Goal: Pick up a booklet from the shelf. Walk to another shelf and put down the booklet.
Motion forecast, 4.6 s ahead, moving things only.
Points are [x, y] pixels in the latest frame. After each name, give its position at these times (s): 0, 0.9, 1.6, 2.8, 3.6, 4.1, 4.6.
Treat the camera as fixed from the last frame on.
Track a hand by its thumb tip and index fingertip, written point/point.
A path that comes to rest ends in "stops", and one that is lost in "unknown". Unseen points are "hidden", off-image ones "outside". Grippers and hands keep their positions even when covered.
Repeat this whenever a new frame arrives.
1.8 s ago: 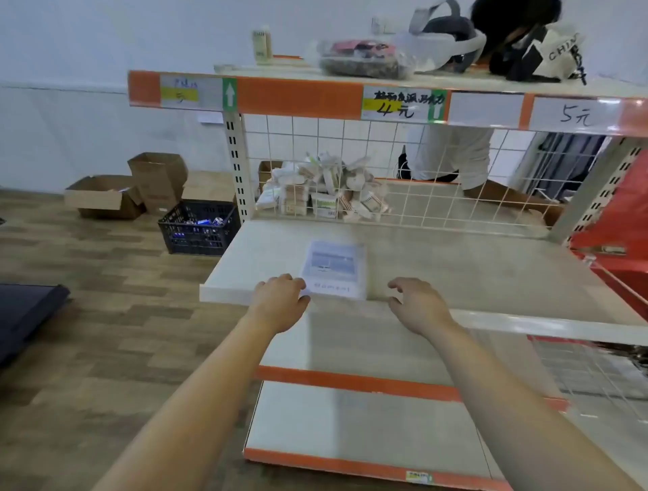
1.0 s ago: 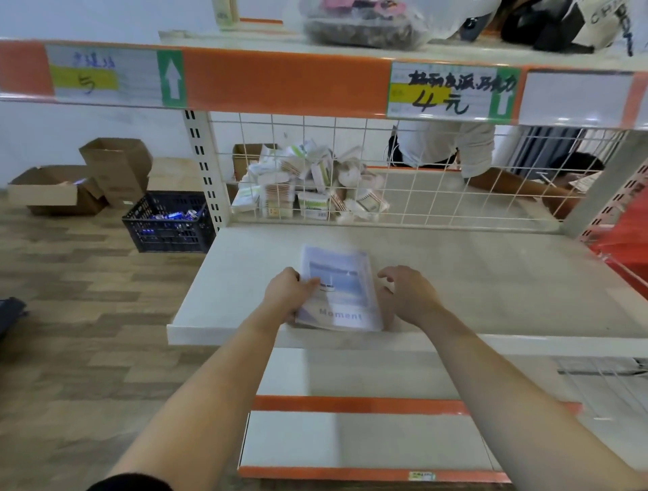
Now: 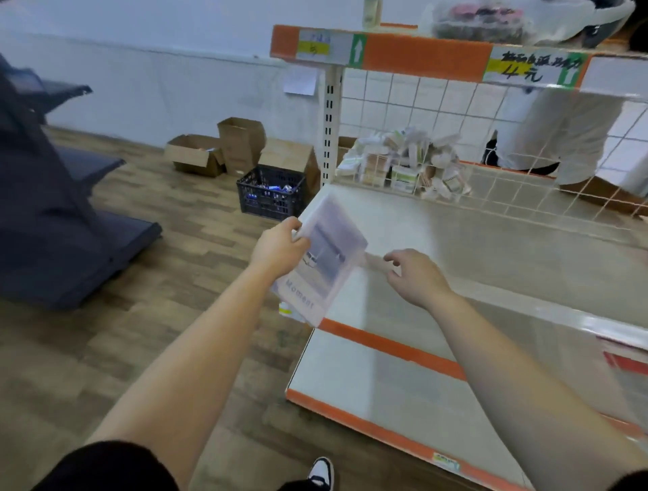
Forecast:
small pale blue 'Moment' booklet: [323, 259] outside outside outside outside outside outside
left hand: [303, 238]/[303, 235] outside outside outside outside outside outside
right hand: [391, 271]/[384, 259] [13, 300]/[8, 292] outside outside outside outside outside

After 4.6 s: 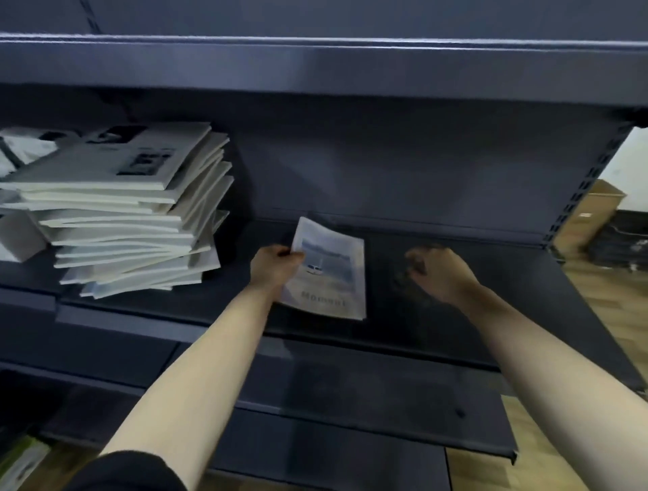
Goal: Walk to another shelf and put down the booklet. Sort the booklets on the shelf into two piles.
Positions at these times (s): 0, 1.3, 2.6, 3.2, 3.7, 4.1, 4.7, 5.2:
small pale blue 'Moment' booklet: [326, 270] [320, 257] stops
large white 'Time & Memory' booklet with two photos: [116, 155] [116, 155] [128, 155] [132, 155] [147, 154] [291, 180] [443, 256] [436, 286]
left hand: [305, 255]/[301, 259] [300, 238]/[282, 233] [70, 159]/[63, 147] [56, 151]/[38, 153] [60, 155]/[50, 136] [222, 184]/[213, 167] [391, 272]/[384, 259] [355, 285]/[350, 265]
right hand: [411, 269]/[406, 255] [386, 254]/[383, 243] [173, 164]/[183, 180] [179, 157]/[185, 184] [203, 155]/[209, 176] [350, 177]/[347, 198] [486, 289]/[478, 283] [482, 303]/[475, 305]

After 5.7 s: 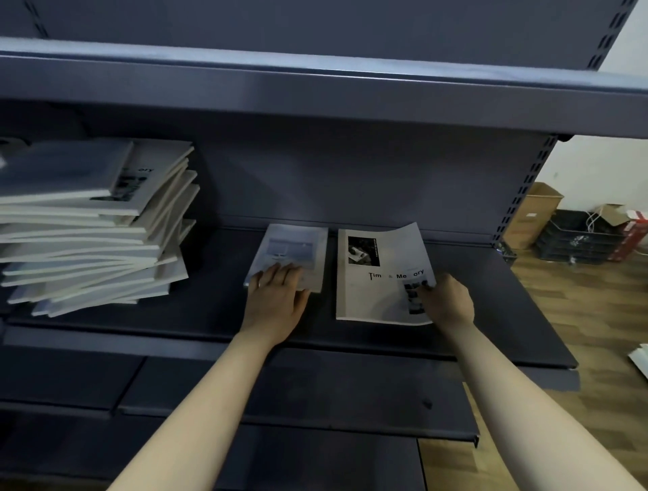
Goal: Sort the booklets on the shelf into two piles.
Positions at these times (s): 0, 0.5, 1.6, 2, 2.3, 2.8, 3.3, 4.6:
small blue booklet with frosted cover: [63, 169] [63, 169] [52, 158] [61, 154] [159, 169] [262, 223] [265, 258] [245, 243]
left hand: [306, 288]/[301, 265] [282, 274]/[276, 250] [36, 175]/[14, 168] [14, 139]/outside [132, 166]/[125, 151] [249, 229]/[250, 230] [235, 281]/[236, 263] [231, 286]/[231, 273]
right hand: [427, 286]/[429, 294] [406, 281]/[421, 262] [188, 198]/[196, 184] [215, 209]/[216, 200] [261, 184]/[251, 203] [312, 247]/[310, 242] [306, 274]/[321, 262] [288, 284]/[304, 265]

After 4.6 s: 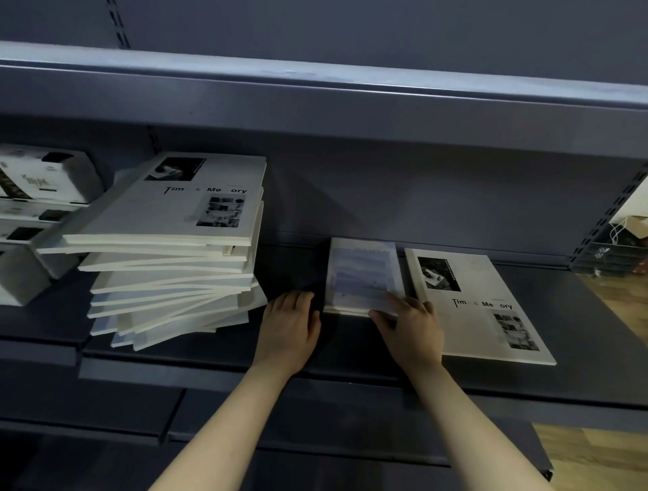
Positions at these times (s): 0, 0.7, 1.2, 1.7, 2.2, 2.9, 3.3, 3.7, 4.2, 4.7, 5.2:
large white 'Time & Memory' booklet with two photos: [180, 198] [180, 198] [180, 198] [188, 197] [191, 201] [266, 214] [404, 230] [471, 257] [489, 312] [481, 315] [478, 305]
left hand: [313, 314]/[310, 298] [315, 312]/[314, 295] [287, 243]/[287, 211] [119, 207]/[97, 214] [144, 215]/[98, 203] [223, 210]/[207, 187] [360, 253]/[345, 231] [429, 288]/[417, 273] [389, 324]/[385, 303] [388, 323]/[381, 303] [387, 325]/[379, 303]
right hand: [373, 312]/[387, 291] [372, 314]/[389, 292] [339, 261]/[341, 248] [280, 251]/[282, 241] [287, 260]/[290, 245] [353, 267]/[345, 261] [431, 283]/[421, 288] [523, 299]/[516, 296] [549, 334]/[541, 341] [501, 377]/[513, 341] [498, 356]/[510, 323]

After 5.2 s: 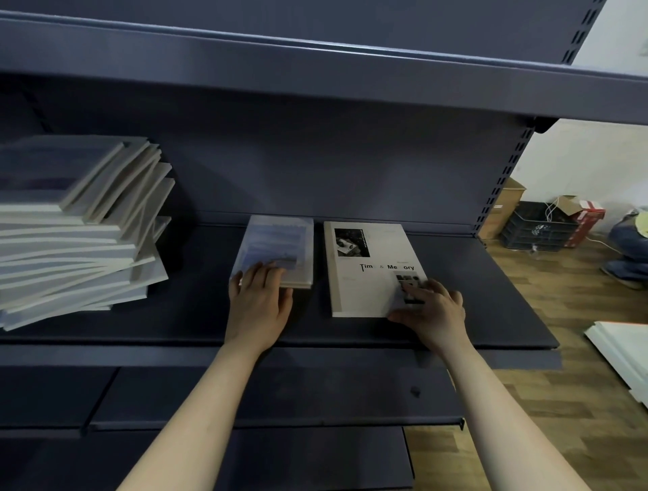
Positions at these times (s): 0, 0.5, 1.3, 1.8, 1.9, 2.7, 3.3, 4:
small booklet with purple sunset cover: [51, 174] [51, 174] [84, 177] [86, 163] [95, 162] [292, 235] [283, 260] [277, 245]
left hand: [287, 291]/[281, 271] [282, 288]/[280, 266] outside outside outside [214, 256]/[216, 250] [210, 286]/[206, 264] [214, 283]/[210, 266]
right hand: [389, 313]/[405, 284] [383, 303]/[398, 285] [231, 253]/[233, 243] [218, 260]/[221, 251] [222, 259]/[224, 252] [310, 255]/[312, 251] [271, 296]/[293, 273] [277, 277]/[284, 254]

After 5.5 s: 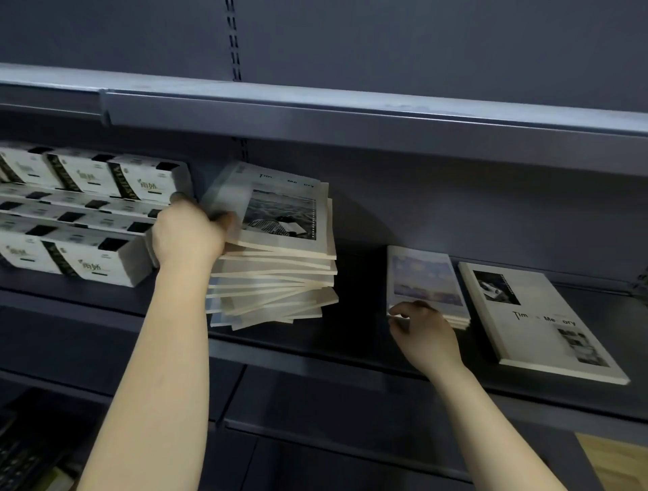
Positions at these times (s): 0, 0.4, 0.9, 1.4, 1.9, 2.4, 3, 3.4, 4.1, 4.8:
large 'Time & Memory' booklet with sea photo: [273, 210] [319, 212] [467, 263] [558, 321] [536, 320] [539, 317] stops
small blue booklet with frosted cover: hidden [245, 195] [245, 195] [245, 195] [245, 195] [245, 195] [245, 195] [245, 195] [265, 197] [378, 220]
left hand: [226, 212]/[187, 215] [268, 219]/[256, 208] [426, 298]/[418, 290] [470, 331]/[463, 318] [463, 334]/[457, 316] [459, 337]/[454, 316] [457, 335]/[459, 313] [371, 254]/[365, 235] [272, 210]/[247, 205] [361, 246]/[340, 202]
right hand: [394, 315]/[390, 308] [421, 308]/[413, 313] [512, 312]/[509, 301] [623, 354]/[614, 350] [583, 349]/[614, 360] [564, 359]/[576, 347] [551, 357]/[555, 335] [462, 329]/[457, 319] [405, 323]/[402, 315] [456, 288]/[439, 297]

